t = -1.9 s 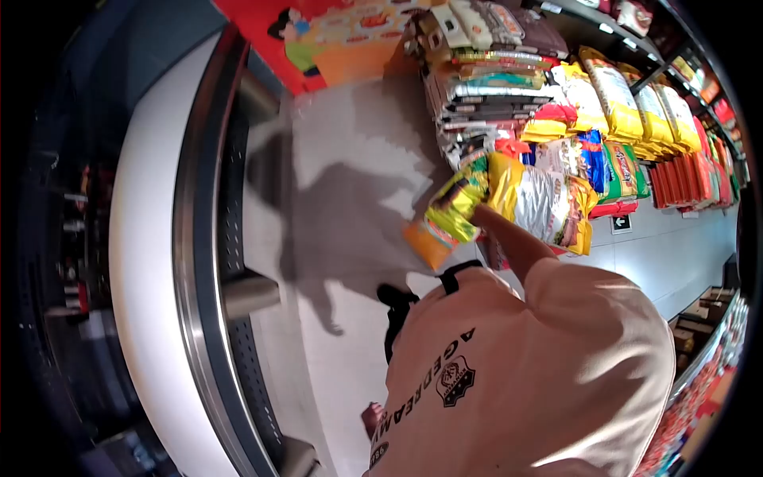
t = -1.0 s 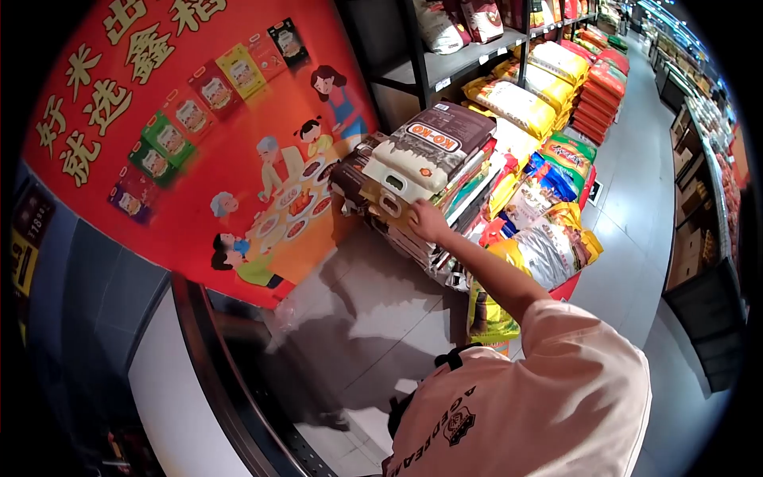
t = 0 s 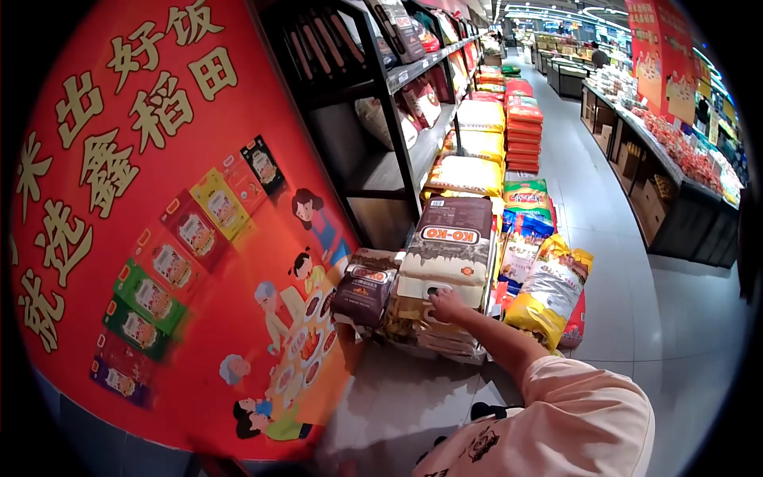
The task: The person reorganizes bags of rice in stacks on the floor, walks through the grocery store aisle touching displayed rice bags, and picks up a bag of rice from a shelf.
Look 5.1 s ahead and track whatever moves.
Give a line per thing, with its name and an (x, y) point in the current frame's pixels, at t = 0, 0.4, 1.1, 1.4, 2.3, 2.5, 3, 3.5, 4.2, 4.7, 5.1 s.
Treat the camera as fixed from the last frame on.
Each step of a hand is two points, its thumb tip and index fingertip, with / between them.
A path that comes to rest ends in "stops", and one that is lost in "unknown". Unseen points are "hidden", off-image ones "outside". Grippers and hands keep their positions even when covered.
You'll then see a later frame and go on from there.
brown and cream KO-KO rice bag: (448, 248) (455, 255) (414, 257) (446, 216) (426, 255) (395, 261) (364, 268) (368, 271) stops
red, white and green rice bag: hidden hidden (422, 224) (422, 224) (422, 224) (422, 224) (422, 224) (422, 224) (446, 240) (422, 239) (433, 231)
left hand: (363, 444)/(366, 446) (398, 427)/(400, 428) (401, 287)/(383, 268) (399, 241)/(384, 216) (386, 247)/(384, 245) (362, 257)/(364, 259) (358, 279)/(357, 266) (367, 286)/(364, 279) (418, 251)/(420, 258) (391, 260)/(396, 270) (410, 243)/(406, 250)
right hand: (432, 313)/(435, 298) (454, 306)/(459, 303) (405, 254)/(422, 251) (401, 157)/(418, 158) (445, 239)/(452, 247) (408, 241)/(415, 252) (373, 269)/(379, 268) (437, 247)/(445, 239) (466, 257)/(477, 265) (436, 241)/(440, 247) (467, 236)/(468, 243)

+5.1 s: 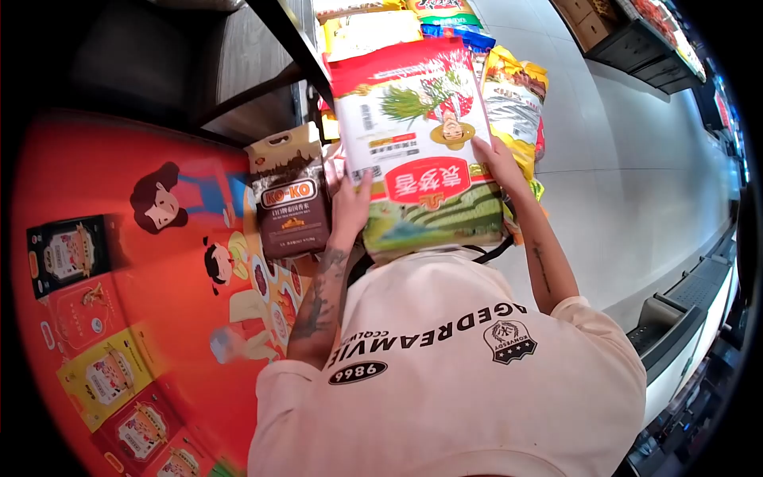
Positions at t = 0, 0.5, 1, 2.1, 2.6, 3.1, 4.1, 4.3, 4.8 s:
left hand: (370, 175)/(358, 177) (382, 195)/(368, 190) (377, 197)/(369, 191) (442, 201)/(418, 179) (466, 149)/(439, 124) (468, 132)/(442, 114) (407, 300)/(400, 304) (350, 270)/(350, 274) (281, 238)/(288, 242)
right hand: (476, 139)/(471, 142) (466, 153)/(485, 137) (466, 142)/(479, 129) (518, 314)/(530, 298) (575, 339)/(579, 342) (601, 278)/(610, 273) (577, 195)/(578, 178) (486, 172)/(490, 148) (407, 154)/(401, 127)

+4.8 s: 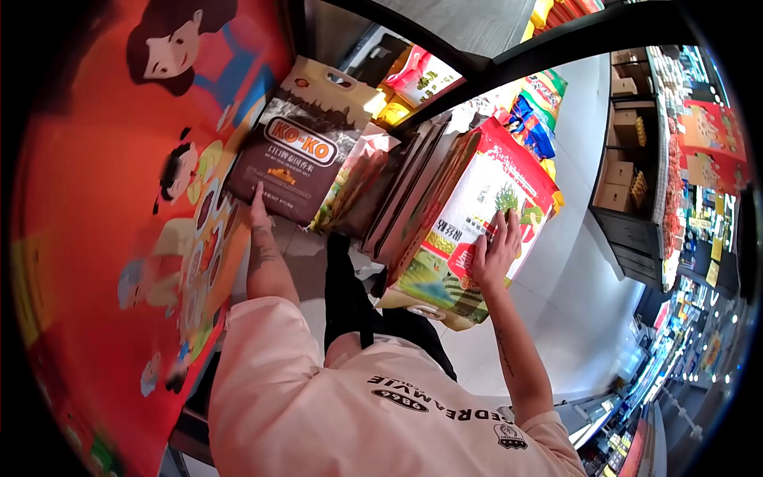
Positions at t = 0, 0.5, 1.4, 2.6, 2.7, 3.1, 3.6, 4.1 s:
brown and cream KO-KO rice bag: (302, 141) (300, 136) (353, 306) (499, 205) (504, 210) (514, 231) (518, 225) (504, 211)
left hand: (260, 182)/(260, 188) (254, 175)/(254, 174) (342, 355)/(319, 339) (493, 245)/(483, 213) (496, 247)/(488, 220) (495, 270)/(502, 227) (487, 304)/(504, 283) (512, 291)/(511, 279)
right hand: (486, 236)/(503, 214) (488, 237)/(505, 213) (370, 290)/(316, 315) (523, 269)/(532, 257) (524, 276)/(534, 260) (533, 298)/(540, 283) (512, 331)/(513, 309) (482, 398)/(478, 395)

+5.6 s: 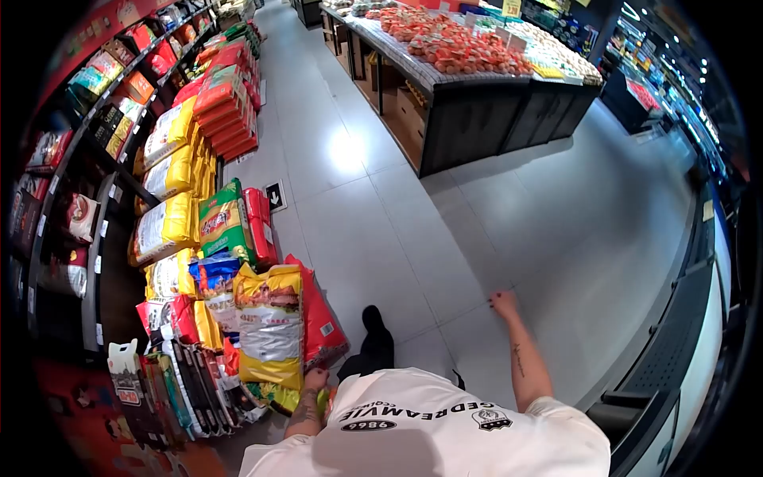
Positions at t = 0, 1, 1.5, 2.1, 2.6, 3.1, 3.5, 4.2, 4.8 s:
left hand: (328, 371)/(324, 372) (302, 219)/(302, 230) (289, 183)/(293, 190) (241, 111)/(240, 115) (255, 116)/(257, 123) (258, 84)/(258, 88) (245, 71)/(245, 74) (251, 61)/(250, 65) (235, 40)/(234, 40)
right hand: (491, 294)/(492, 300) (392, 151)/(397, 155) (330, 99)/(332, 102) (328, 109)/(331, 112) (293, 59)/(294, 61) (299, 48)/(300, 51) (314, 63)/(316, 65) (289, 32)/(291, 34) (297, 33)/(298, 35)

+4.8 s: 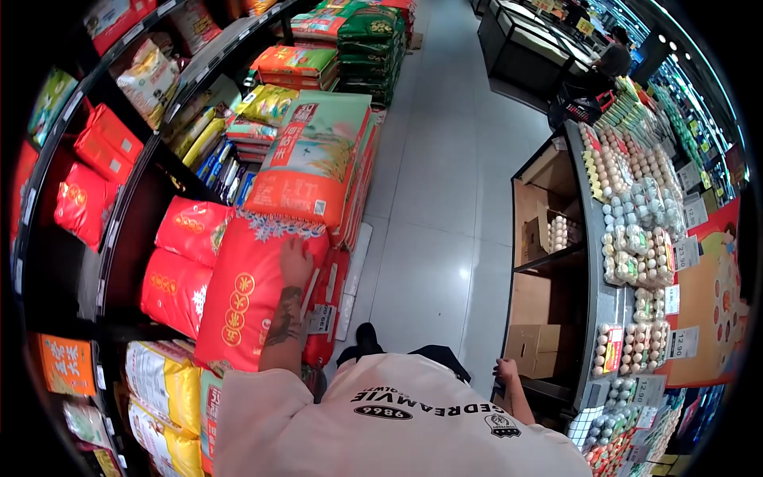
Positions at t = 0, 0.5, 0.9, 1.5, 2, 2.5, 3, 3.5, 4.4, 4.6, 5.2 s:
left hand: (307, 254)/(301, 244) (324, 217)/(302, 210) (303, 190)/(290, 199) (373, 72)/(367, 69) (377, 67)/(375, 73) (382, 24)/(377, 36) (381, 33)/(373, 41) (379, 26)/(377, 33) (370, 17)/(364, 20) (357, 15)/(349, 15) (347, 16)/(340, 16)
right hand: (497, 360)/(495, 362) (476, 257)/(476, 262) (470, 130)/(468, 134) (491, 150)/(492, 157) (469, 87)/(470, 91) (450, 44)/(451, 47) (437, 35)/(441, 38) (386, 15)/(389, 19) (386, 4)/(386, 2) (375, 7)/(373, 5) (369, 7)/(365, 4)

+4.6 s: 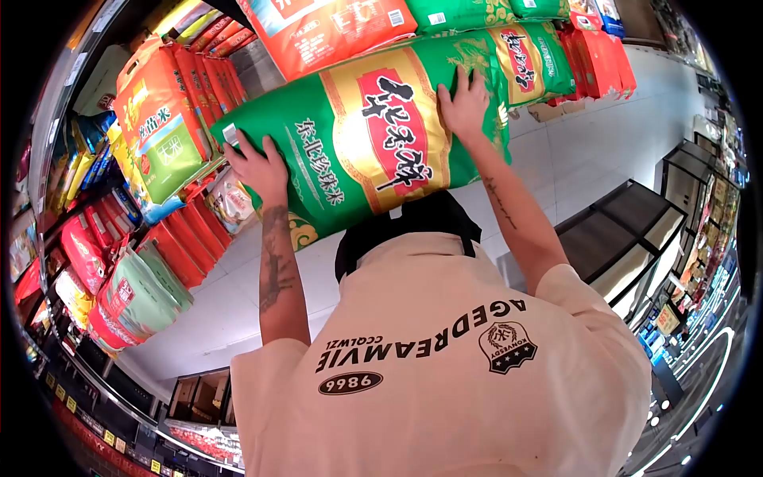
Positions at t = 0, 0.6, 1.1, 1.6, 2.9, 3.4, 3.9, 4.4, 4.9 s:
large green and gold rice sack: (367, 137) (363, 130) (374, 130) (354, 122) (354, 122) (354, 122) (354, 122) hidden hidden
left hand: (268, 139)/(238, 132) (247, 113)/(224, 103) (263, 136)/(236, 128) (340, 163)/(309, 142) (414, 332)/(412, 325) (345, 353)/(346, 350) (308, 356)/(311, 352) (297, 378)/(304, 374) (260, 373)/(266, 370)
right hand: (443, 87)/(464, 68) (430, 66)/(444, 42) (325, 181)/(314, 151) (525, 191)/(534, 187) (189, 380)/(61, 394) (287, 193)/(273, 167) (256, 236)/(252, 221) (147, 310)/(138, 301) (151, 343)/(138, 339)

